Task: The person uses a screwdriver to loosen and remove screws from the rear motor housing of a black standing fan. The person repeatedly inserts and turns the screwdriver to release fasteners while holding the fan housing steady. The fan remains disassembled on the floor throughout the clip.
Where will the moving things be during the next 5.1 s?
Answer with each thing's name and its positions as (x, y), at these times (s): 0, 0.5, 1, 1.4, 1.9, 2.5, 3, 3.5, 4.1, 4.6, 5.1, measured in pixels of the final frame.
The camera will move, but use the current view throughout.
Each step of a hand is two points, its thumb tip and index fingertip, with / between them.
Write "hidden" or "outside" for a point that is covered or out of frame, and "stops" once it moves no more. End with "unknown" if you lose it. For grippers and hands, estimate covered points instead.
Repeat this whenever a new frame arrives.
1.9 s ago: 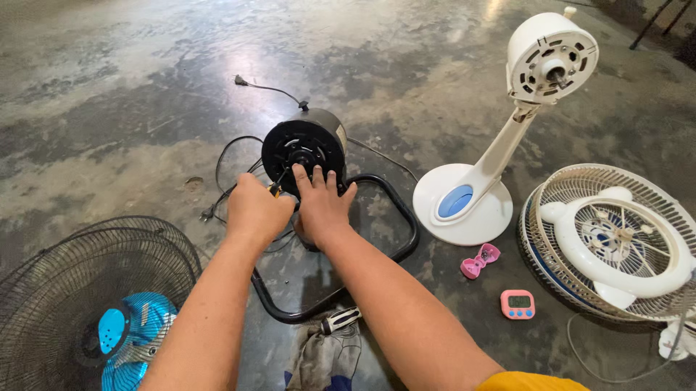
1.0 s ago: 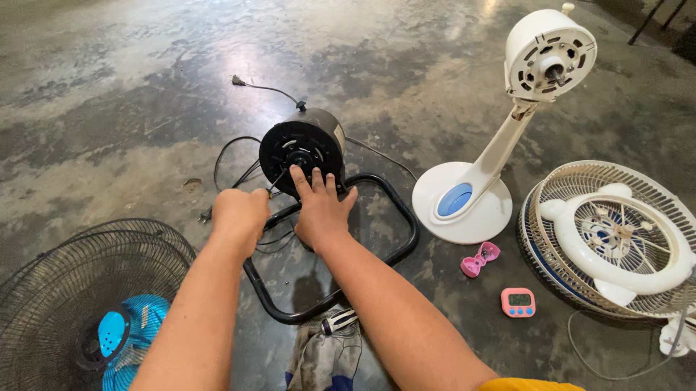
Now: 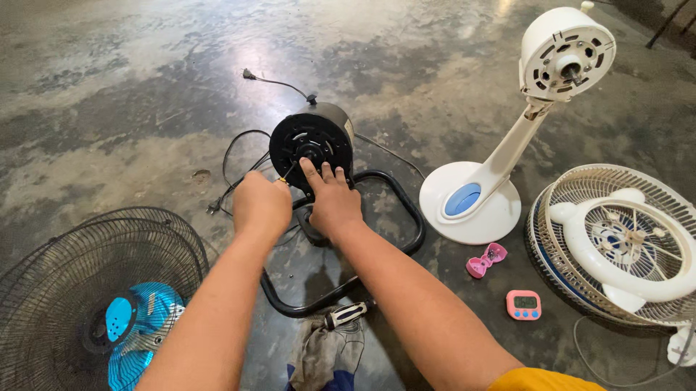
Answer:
left hand: (277, 180)/(263, 186) (281, 195)/(263, 182) (275, 195)/(270, 186) (277, 184)/(279, 199) (279, 196)/(277, 189) (271, 186)/(277, 201) (276, 193)/(275, 191) (272, 182)/(282, 195) (278, 193)/(277, 191) (270, 179)/(264, 191) (269, 184)/(262, 182)
right hand: (319, 208)/(304, 158) (323, 211)/(305, 159) (324, 210)/(303, 159) (321, 214)/(303, 159) (325, 212)/(306, 160) (325, 209)/(302, 160) (328, 210)/(304, 159) (328, 204)/(304, 156) (330, 205)/(306, 159) (328, 209)/(304, 158) (332, 183)/(318, 145)

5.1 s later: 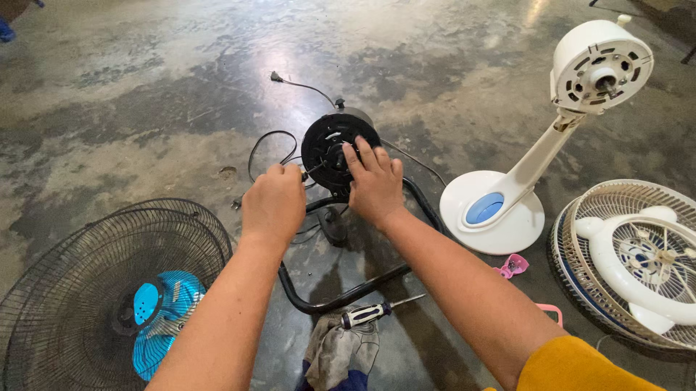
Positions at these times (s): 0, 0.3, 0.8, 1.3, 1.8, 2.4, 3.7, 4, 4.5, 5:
yellow and black handled screwdriver: (306, 174) (310, 178) (313, 176) (309, 183) (312, 183) (279, 190) (256, 253) (255, 253) (246, 210) (306, 199)
left hand: (297, 180)/(291, 178) (306, 179)/(286, 178) (302, 189)/(301, 180) (298, 176)/(291, 186) (311, 185)/(299, 191) (276, 191)/(267, 196) (260, 263)/(248, 260) (260, 261)/(247, 259) (251, 219)/(239, 213) (307, 206)/(300, 198)
right hand: (357, 184)/(346, 145) (355, 190)/(339, 158) (356, 194)/(341, 160) (348, 191)/(340, 156) (336, 168)/(336, 162) (325, 166)/(328, 162) (315, 263)/(313, 259) (313, 259)/(313, 255) (286, 217)/(275, 207) (372, 159)/(378, 121)

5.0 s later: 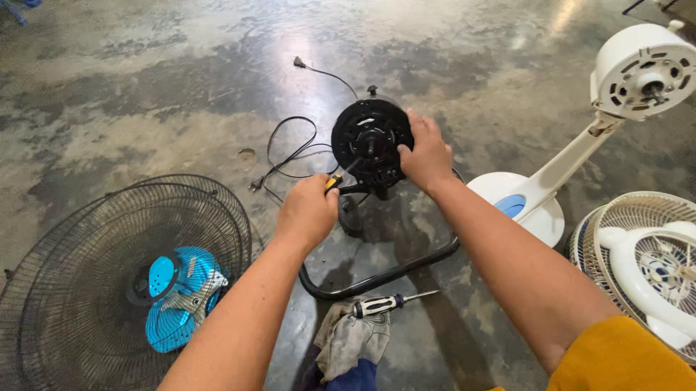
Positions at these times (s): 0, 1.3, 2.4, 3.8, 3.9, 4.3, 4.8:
yellow and black handled screwdriver: (334, 181) (369, 168) (372, 164) (355, 177) (359, 174) (369, 169) (367, 168)
left hand: (335, 188)/(327, 181) (362, 188)/(356, 185) (363, 185)/(359, 185) (351, 174)/(352, 184) (354, 182)/(343, 188) (368, 192)/(366, 189) (362, 186)/(357, 184)
right hand: (401, 148)/(411, 109) (403, 155)/(409, 143) (403, 156)/(409, 143) (400, 160)/(404, 140) (400, 159)/(405, 141) (391, 162)/(405, 144) (392, 163)/(406, 149)

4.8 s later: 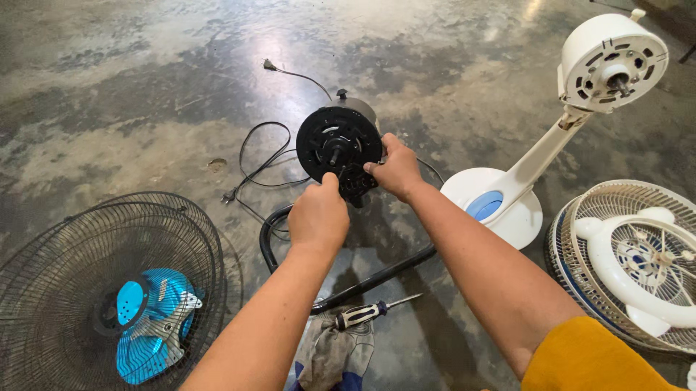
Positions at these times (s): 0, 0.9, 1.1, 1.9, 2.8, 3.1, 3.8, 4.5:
left hand: (334, 194)/(330, 192) (333, 185)/(333, 192) (335, 193)/(314, 188) (322, 178)/(312, 181) (331, 187)/(328, 189) (327, 178)/(320, 185) (335, 197)/(332, 196) (319, 184)/(315, 194)

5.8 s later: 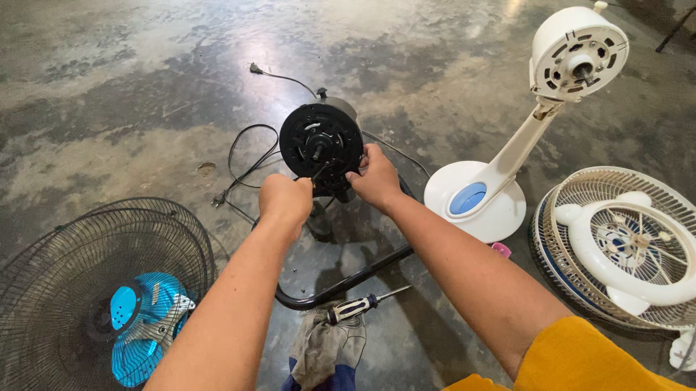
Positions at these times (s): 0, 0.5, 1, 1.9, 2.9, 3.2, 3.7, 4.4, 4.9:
left hand: (307, 184)/(302, 199) (308, 193)/(307, 184) (308, 181)/(297, 189) (319, 194)/(315, 192) (316, 195)/(314, 187) (314, 188)/(311, 188) (332, 195)/(300, 181) (303, 195)/(303, 197) (310, 193)/(303, 176)

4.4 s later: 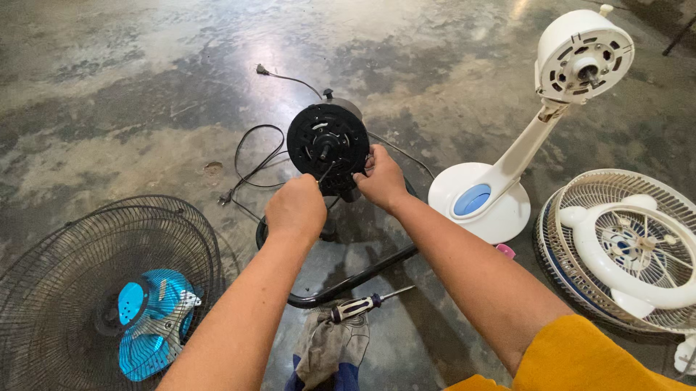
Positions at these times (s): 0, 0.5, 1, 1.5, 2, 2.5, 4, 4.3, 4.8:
yellow and black handled screwdriver: (320, 181) (326, 174) (330, 170) (326, 177) (334, 169) (324, 176) stops
left hand: (310, 192)/(309, 194) (316, 190)/(310, 173) (314, 177)/(312, 177) (322, 178)/(298, 182) (324, 187)/(321, 178) (316, 179)/(309, 191) (321, 193)/(311, 172) (323, 188)/(316, 180) (329, 176)/(316, 177)
right hand: (355, 175)/(364, 151) (356, 178)/(365, 154) (356, 178)/(365, 152) (355, 178)/(364, 153) (356, 178)/(365, 151) (356, 179)/(366, 154) (361, 175)/(371, 149) (353, 171)/(349, 161) (363, 164)/(378, 128)

